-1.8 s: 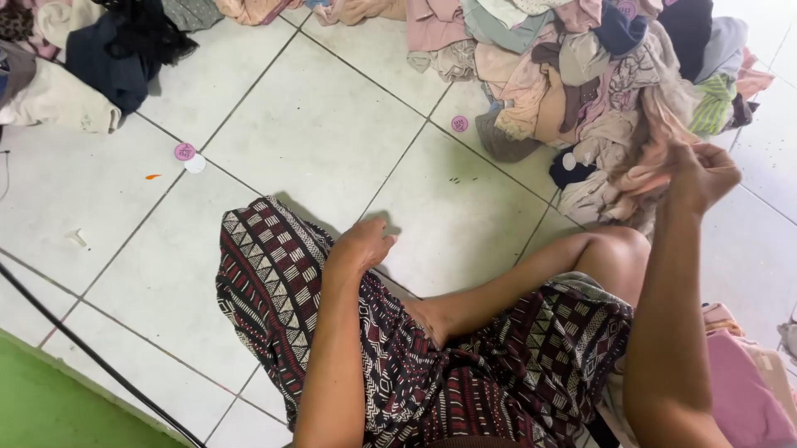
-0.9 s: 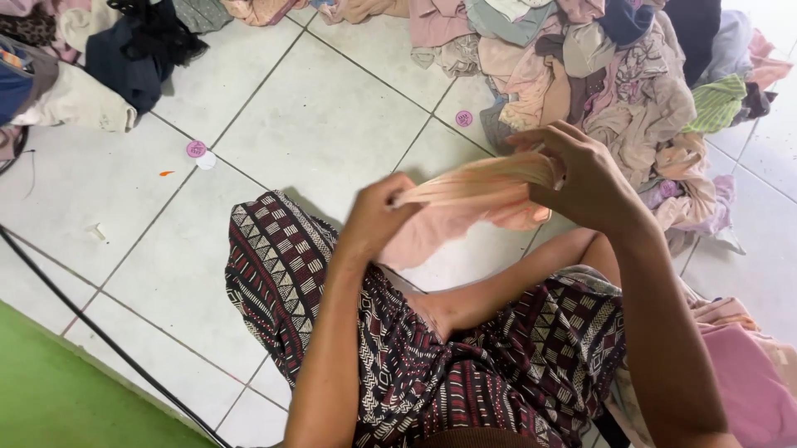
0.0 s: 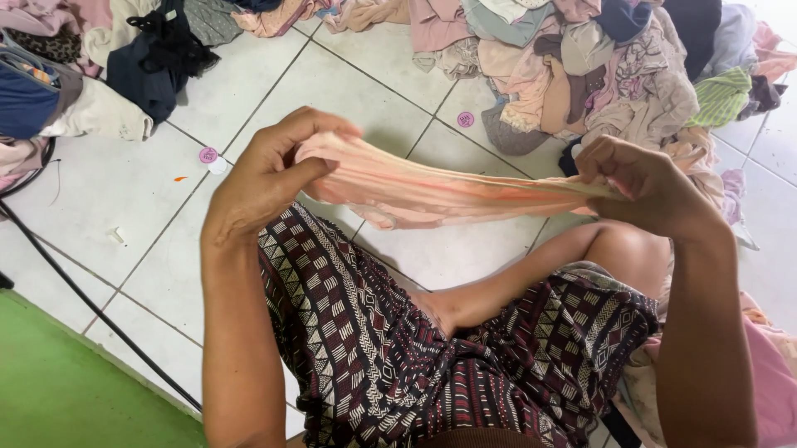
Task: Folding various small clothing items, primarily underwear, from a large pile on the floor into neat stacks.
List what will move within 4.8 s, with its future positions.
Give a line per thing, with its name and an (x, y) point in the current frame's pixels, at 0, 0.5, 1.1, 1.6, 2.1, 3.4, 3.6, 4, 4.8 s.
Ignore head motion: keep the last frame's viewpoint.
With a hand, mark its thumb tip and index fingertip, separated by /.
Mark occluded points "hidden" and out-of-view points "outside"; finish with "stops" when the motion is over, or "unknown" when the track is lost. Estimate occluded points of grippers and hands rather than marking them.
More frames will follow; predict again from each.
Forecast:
peach underwear: (442, 195) (446, 190) (444, 241) (431, 261) hidden outside stops
beige lace underwear: hidden hidden hidden hidden hidden (471, 220) (461, 222) (420, 229) (420, 230)
left hand: (332, 163)/(357, 138) (329, 168)/(323, 163) (462, 223)/(467, 199) (432, 265)/(430, 238) outside (458, 219)/(459, 199) (434, 221)/(457, 209) (391, 192)/(421, 174) (380, 207)/(378, 188)
right hand: (584, 209)/(587, 185) (578, 164)/(579, 155) (450, 274)/(449, 235) (456, 258)/(449, 241) (509, 251)/(501, 240) (461, 262)/(450, 251) (502, 236)/(514, 194) (463, 221)/(454, 211) (463, 203)/(450, 174)

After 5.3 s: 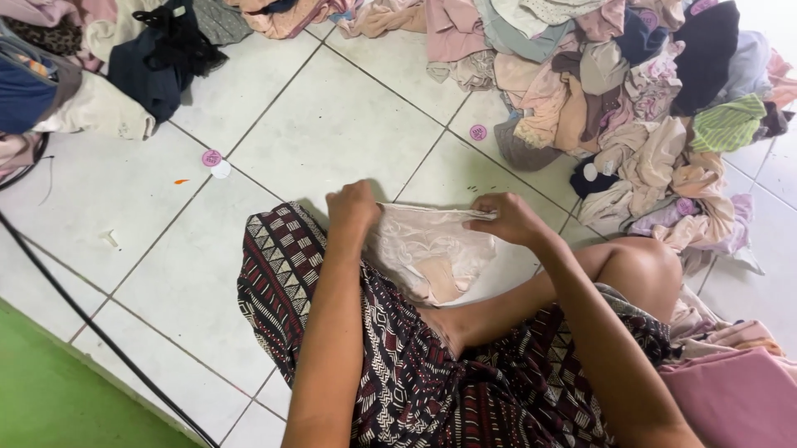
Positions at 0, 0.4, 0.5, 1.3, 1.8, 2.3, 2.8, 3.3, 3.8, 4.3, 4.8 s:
beige lace underwear: (431, 249) (433, 246) (435, 244) (441, 247) (437, 218) (442, 215) (434, 224) (419, 221) (440, 221) (409, 194) (434, 204)
left hand: (366, 214)/(367, 203) (375, 211)/(380, 197) (378, 213)/(381, 197) (358, 236)/(347, 228) (350, 183)/(358, 171) (361, 234)/(373, 237) (386, 239)/(387, 216) (395, 224)/(388, 201) (419, 232)/(404, 207) (401, 183)/(392, 187) (427, 189)/(431, 191)
right hand: (465, 228)/(467, 215) (496, 241)/(498, 229) (510, 241)/(508, 231) (546, 242)/(547, 226) (524, 197)/(526, 182) (502, 233)/(497, 226) (478, 231)/(473, 209) (428, 219)/(432, 183) (409, 214)/(403, 205) (453, 178)/(479, 149) (451, 191)/(438, 191)

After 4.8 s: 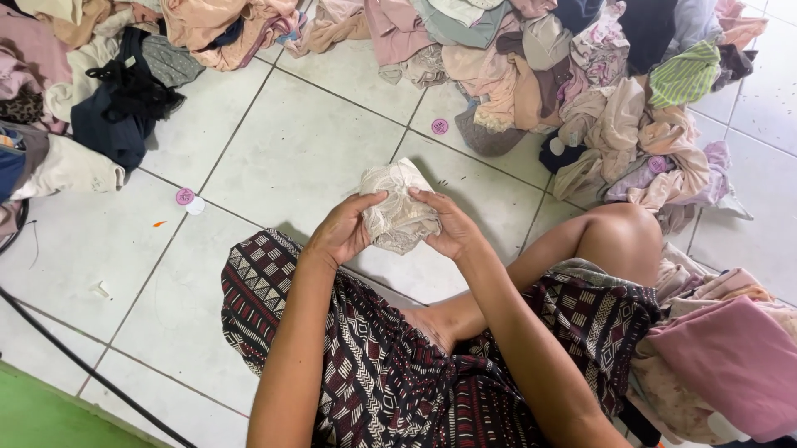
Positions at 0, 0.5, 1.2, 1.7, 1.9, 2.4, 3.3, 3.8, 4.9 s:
beige lace underwear: (398, 207) (394, 201) (394, 206) (395, 207) (401, 207) (401, 206) (403, 210) (412, 211) (425, 207)
left hand: (387, 193)/(394, 194) (384, 188)/(381, 186) (371, 198)/(350, 198) (372, 196)/(353, 198) (378, 201)/(375, 204) (377, 192)/(364, 197) (395, 218)/(385, 214) (385, 221)/(380, 215) (395, 206)/(398, 205)
right hand: (413, 191)/(401, 193) (408, 220)/(411, 205) (401, 218)/(421, 201) (409, 203)/(424, 206) (419, 200)/(426, 209) (416, 198)/(428, 206) (422, 206)/(434, 205) (438, 216)/(443, 217) (445, 212)/(448, 217)

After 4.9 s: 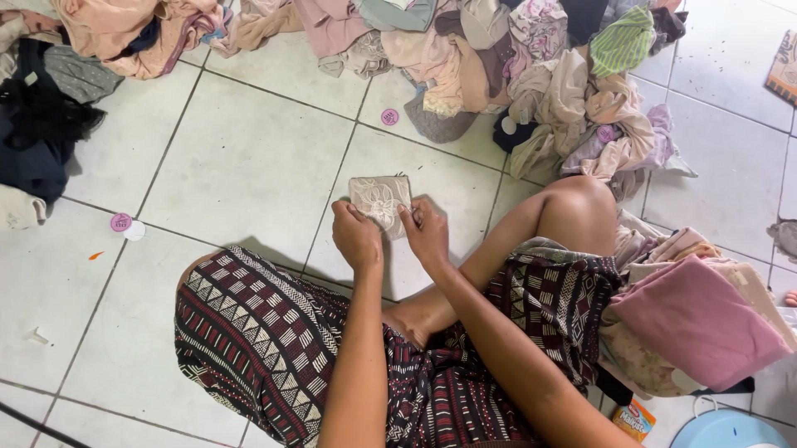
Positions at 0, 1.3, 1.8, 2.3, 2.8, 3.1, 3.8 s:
left hand: (349, 207)/(353, 205) (353, 200)/(350, 199) (354, 202)/(353, 200) (387, 197)/(359, 175) (368, 196)/(338, 180) (364, 218)/(355, 218) (370, 212)/(367, 209)
right hand: (403, 207)/(407, 211) (379, 227)/(390, 189) (409, 205)/(422, 180) (412, 206)/(422, 185) (416, 204)/(424, 186) (413, 205)/(421, 188) (394, 213)/(406, 218)

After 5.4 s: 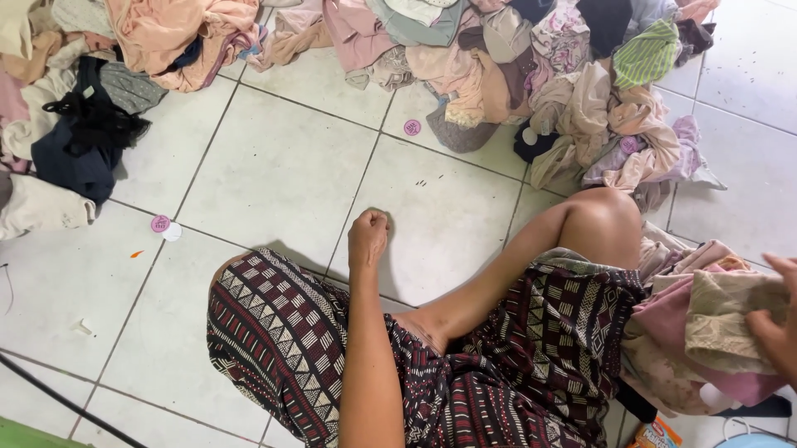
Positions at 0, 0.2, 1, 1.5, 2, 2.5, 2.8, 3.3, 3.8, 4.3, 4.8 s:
beige lace underwear: hidden hidden (755, 330) (773, 332) (753, 325) (754, 331) stops
gray underwear: (458, 134) (458, 134) (458, 134) (458, 134) (458, 134) (458, 134) (458, 134) (458, 134) (458, 134) (458, 134) (479, 115)

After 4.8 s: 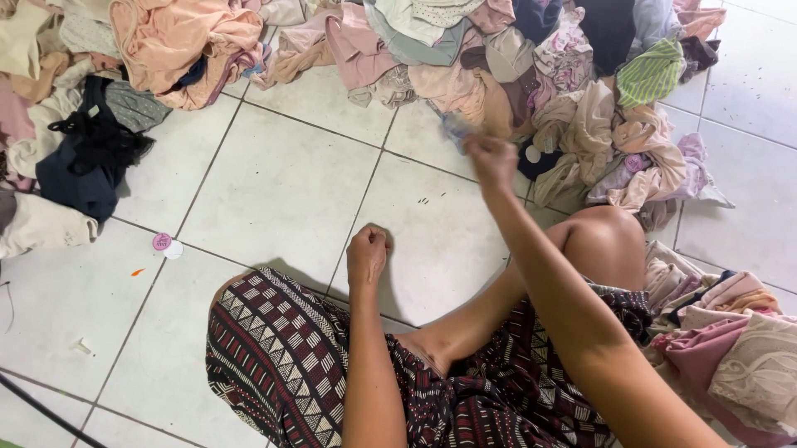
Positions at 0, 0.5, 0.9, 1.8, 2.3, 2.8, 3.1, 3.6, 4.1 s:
gray underwear: (479, 134) (531, 70) (497, 177) (491, 242) (454, 255) (421, 245) (417, 257) (403, 262) (414, 255)
left hand: (381, 235)/(389, 240) (378, 236)/(387, 242) (425, 222)/(407, 180) (379, 250)/(379, 234) (395, 263)/(398, 250) (325, 242)/(337, 237) (303, 242)/(310, 245) (312, 224)/(314, 205) (328, 247)/(337, 248)
right hand: (463, 143)/(463, 139) (577, 48)/(580, 43) (528, 135)/(509, 129) (519, 226)/(502, 213) (528, 196)/(516, 197) (522, 245)/(501, 217) (512, 259)/(492, 241) (480, 224)/(486, 220) (492, 236)/(489, 231)

